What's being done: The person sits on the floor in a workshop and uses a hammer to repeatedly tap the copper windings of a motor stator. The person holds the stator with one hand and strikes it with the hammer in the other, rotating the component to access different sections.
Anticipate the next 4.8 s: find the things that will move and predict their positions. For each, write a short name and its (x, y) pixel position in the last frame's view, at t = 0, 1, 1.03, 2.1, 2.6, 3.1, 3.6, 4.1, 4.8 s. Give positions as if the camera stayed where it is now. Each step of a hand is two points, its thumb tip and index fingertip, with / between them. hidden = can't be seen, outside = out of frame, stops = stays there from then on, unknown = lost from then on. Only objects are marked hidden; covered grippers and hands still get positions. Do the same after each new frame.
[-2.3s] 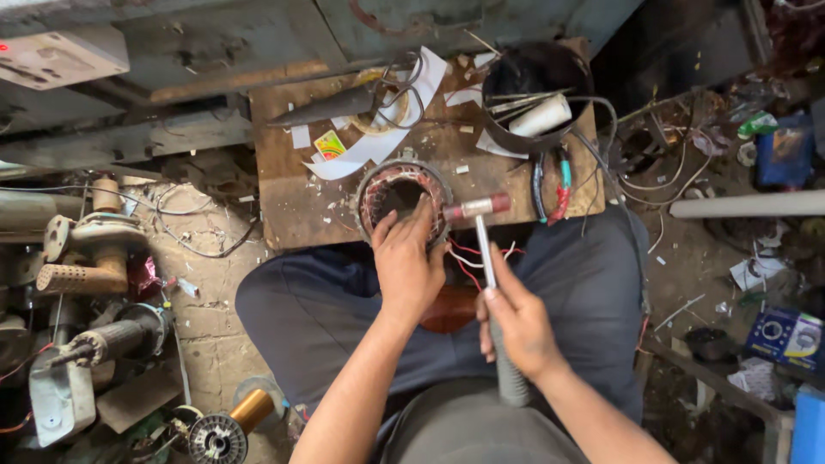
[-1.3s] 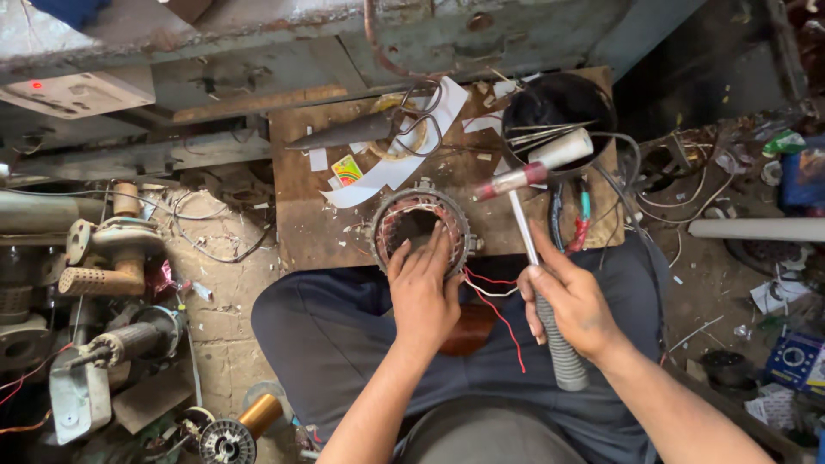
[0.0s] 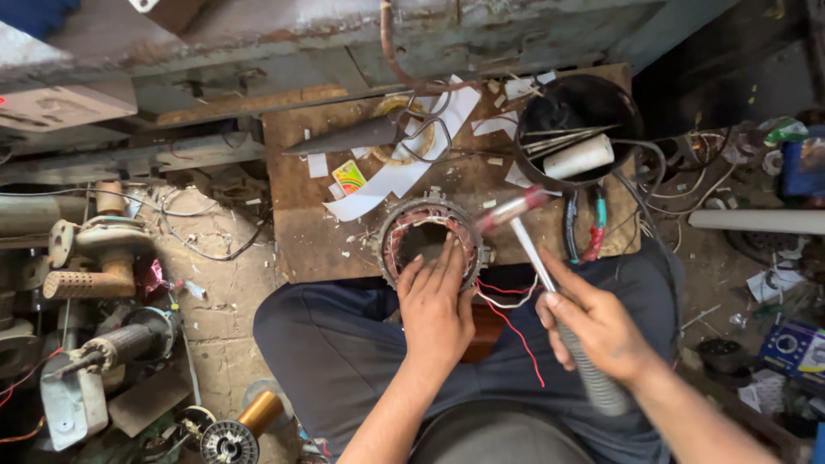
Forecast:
red-headed hammer with grey grip: (550, 286) (564, 340) (564, 340) (567, 336) (542, 300) (543, 322) (548, 312) (533, 274) (529, 248)
motor stator with copper windings: (431, 245) (420, 262) (420, 262) (432, 233) (439, 236) (440, 238) stops
left hand: (467, 292)/(457, 243) (408, 285)/(365, 258) (402, 278)/(353, 250) (433, 202)/(438, 188) (459, 218)/(465, 178) (460, 212)/(451, 179) (463, 213)/(452, 180) (466, 213)/(446, 136) (469, 218)/(443, 127)
right hand: (548, 302)/(538, 252) (559, 357)/(566, 304) (558, 359)/(566, 307) (566, 348)/(565, 296) (535, 317)/(548, 262) (540, 331)/(549, 277) (536, 322)/(548, 269) (534, 288)/(531, 237) (525, 260)/(518, 209)

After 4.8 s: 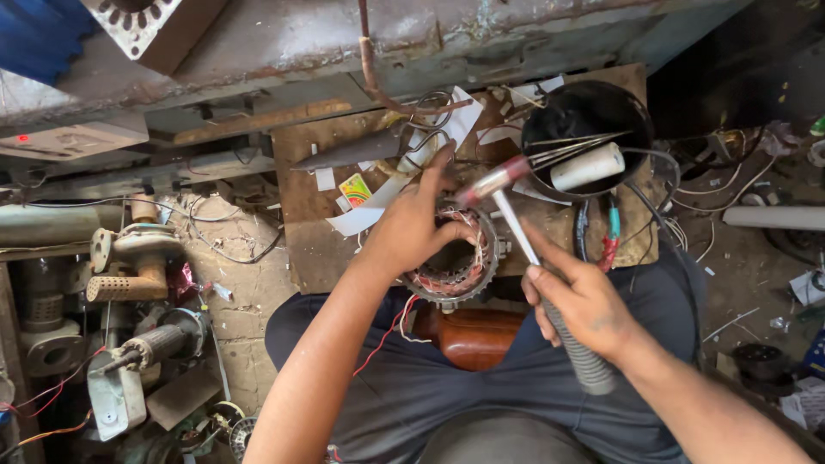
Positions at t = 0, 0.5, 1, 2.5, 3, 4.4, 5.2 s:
red-headed hammer with grey grip: (535, 263) (592, 367) (571, 368) (490, 305) (488, 327) (543, 353) (524, 353)
motor stator with copper windings: (450, 254) (444, 255) (460, 257) (450, 213) (451, 213) (461, 232) (473, 217)
left hand: (473, 233)/(445, 142) (435, 234)/(413, 182) (452, 235)/(447, 209) (448, 171)/(446, 156) (448, 173)/(448, 157) (434, 244)/(439, 193) (510, 194)/(509, 166)
right hand: (531, 276)/(524, 222) (581, 376)/(593, 322) (559, 382)/(564, 329) (486, 328)/(487, 285) (485, 336)/(489, 291) (538, 365)/(541, 316) (523, 369)/(533, 332)

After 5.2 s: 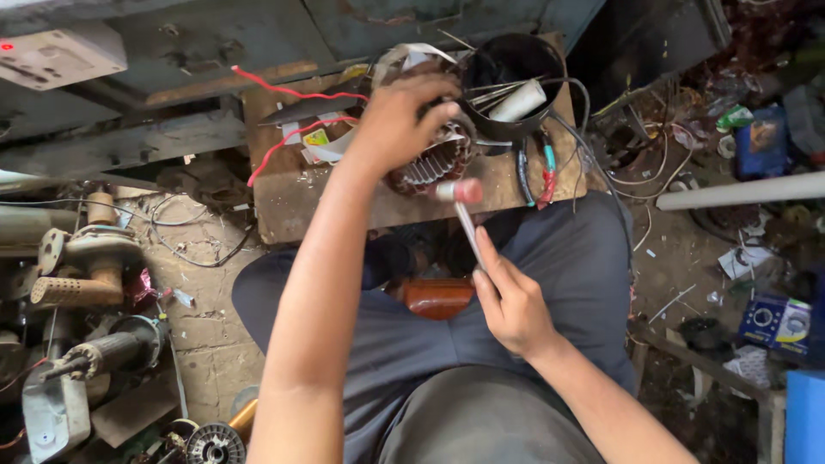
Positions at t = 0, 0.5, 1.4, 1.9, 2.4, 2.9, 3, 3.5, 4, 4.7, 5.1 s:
red-headed hammer with grey grip: (481, 256) (468, 237) (451, 241) (470, 226) (498, 277) (532, 276) (521, 280) (471, 265) (443, 236) (431, 224) (429, 229)
motor stator with copper windings: (427, 139) (420, 144) (425, 145) (420, 146) (411, 136) (414, 143) (407, 156) (396, 147) stops
left hand: (454, 108)/(452, 88) (446, 106)/(441, 92) (446, 110)/(442, 95) (447, 113)/(441, 97) (425, 123)/(400, 78) (387, 150)/(411, 107) (402, 151)/(429, 116) (395, 145)/(396, 106) (397, 128)/(398, 102) (395, 117)/(397, 98) (394, 117)/(396, 100)
right hand: (481, 275)/(486, 233) (471, 246)/(475, 197) (450, 249)/(455, 203) (473, 251)/(465, 204) (496, 287)/(497, 250) (527, 286)/(537, 247) (517, 290)/(523, 252) (470, 281)/(469, 242) (448, 260)/(439, 214) (434, 241)/(426, 195) (428, 242)/(420, 196)

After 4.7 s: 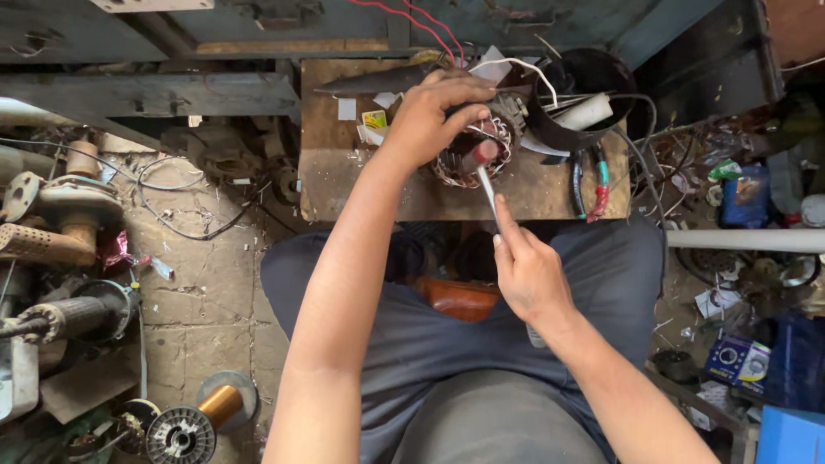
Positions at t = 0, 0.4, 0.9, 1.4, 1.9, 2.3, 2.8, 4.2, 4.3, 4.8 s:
red-headed hammer with grey grip: (500, 224) (493, 228) (510, 255) (547, 303) (532, 244) (527, 238) (526, 233) (550, 278) (548, 268) (537, 246)
motor stator with copper windings: (474, 138) (474, 142) (469, 142) (488, 151) (489, 147) (494, 146) (491, 147) (493, 152) stops
left hand: (485, 113)/(489, 94) (483, 113)/(487, 96) (473, 124)/(426, 93) (502, 148)/(465, 110) (529, 119)/(489, 77) (532, 120)/(496, 79) (535, 122)/(493, 80) (508, 133)/(510, 98) (511, 115)/(513, 99) (519, 115)/(519, 105)
right hand: (498, 241)/(502, 194) (488, 241)/(492, 195) (505, 270)/(510, 228) (542, 313)/(549, 272) (529, 261)/(543, 219) (522, 252)/(531, 207) (517, 246)/(528, 199) (548, 293)/(556, 254) (542, 282)/(554, 243) (537, 259)/(540, 213)

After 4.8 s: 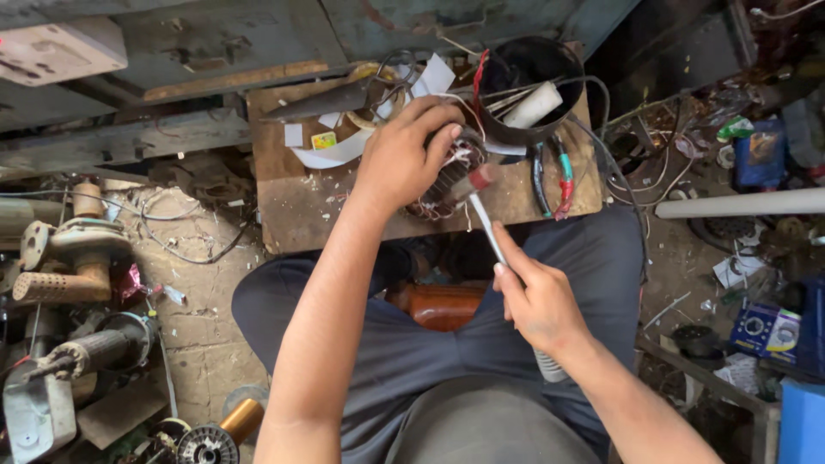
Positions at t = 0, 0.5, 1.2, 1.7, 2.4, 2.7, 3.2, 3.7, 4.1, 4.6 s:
red-headed hammer with grey grip: (501, 259) (482, 264) (499, 266) (487, 267) (540, 312) (515, 300) (500, 295) (473, 266) (474, 266) (490, 269)
motor stator with copper windings: (443, 168) (446, 175) (445, 180) (443, 176) (447, 185) (429, 188) stops
left hand: (457, 129)/(458, 117) (438, 138)/(443, 123) (451, 142)/(453, 129) (460, 144)/(461, 115) (434, 198)/(440, 150) (441, 180)/(449, 155) (440, 156)/(439, 146) stops
right hand: (504, 273)/(502, 224) (480, 276)/(481, 228) (496, 277)/(496, 229) (487, 281)/(482, 236) (536, 323)/(541, 282) (515, 315)/(515, 276) (487, 301)/(484, 257) (468, 287)/(463, 242) (471, 286)/(465, 240) (494, 287)/(471, 244)

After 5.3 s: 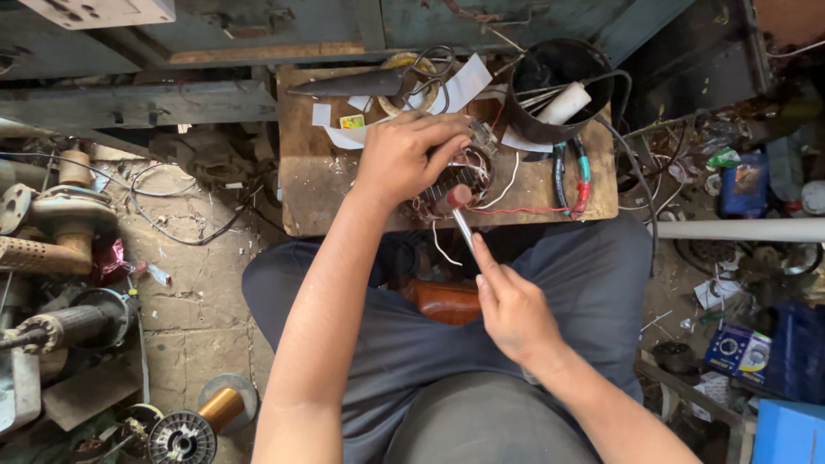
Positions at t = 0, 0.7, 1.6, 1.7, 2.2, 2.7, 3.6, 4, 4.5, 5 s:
red-headed hammer with grey grip: (485, 264) (509, 275) (566, 252) (565, 234) (550, 226) (558, 225) (550, 218) (547, 225) (532, 276) (573, 302)
motor stator with copper windings: (451, 170) (454, 170) (454, 181) (468, 180) (454, 180) (454, 184) (446, 185) stops
left hand: (463, 139)/(463, 128) (463, 165)/(453, 109) (443, 159)/(414, 142) (471, 176)/(445, 147) (490, 220)/(478, 194) (490, 224)/(477, 191) (481, 232)/(474, 185) (482, 233)/(476, 186) (480, 228)/(471, 183) (467, 240)/(453, 213)
right hand: (480, 279)/(479, 233) (505, 288)/(507, 244) (568, 264)/(579, 212) (567, 238)/(574, 190) (550, 227)/(539, 187) (560, 225)/(549, 183) (550, 222)/(540, 181) (549, 227)/(537, 188) (532, 280)/(530, 237) (568, 312)/(576, 265)

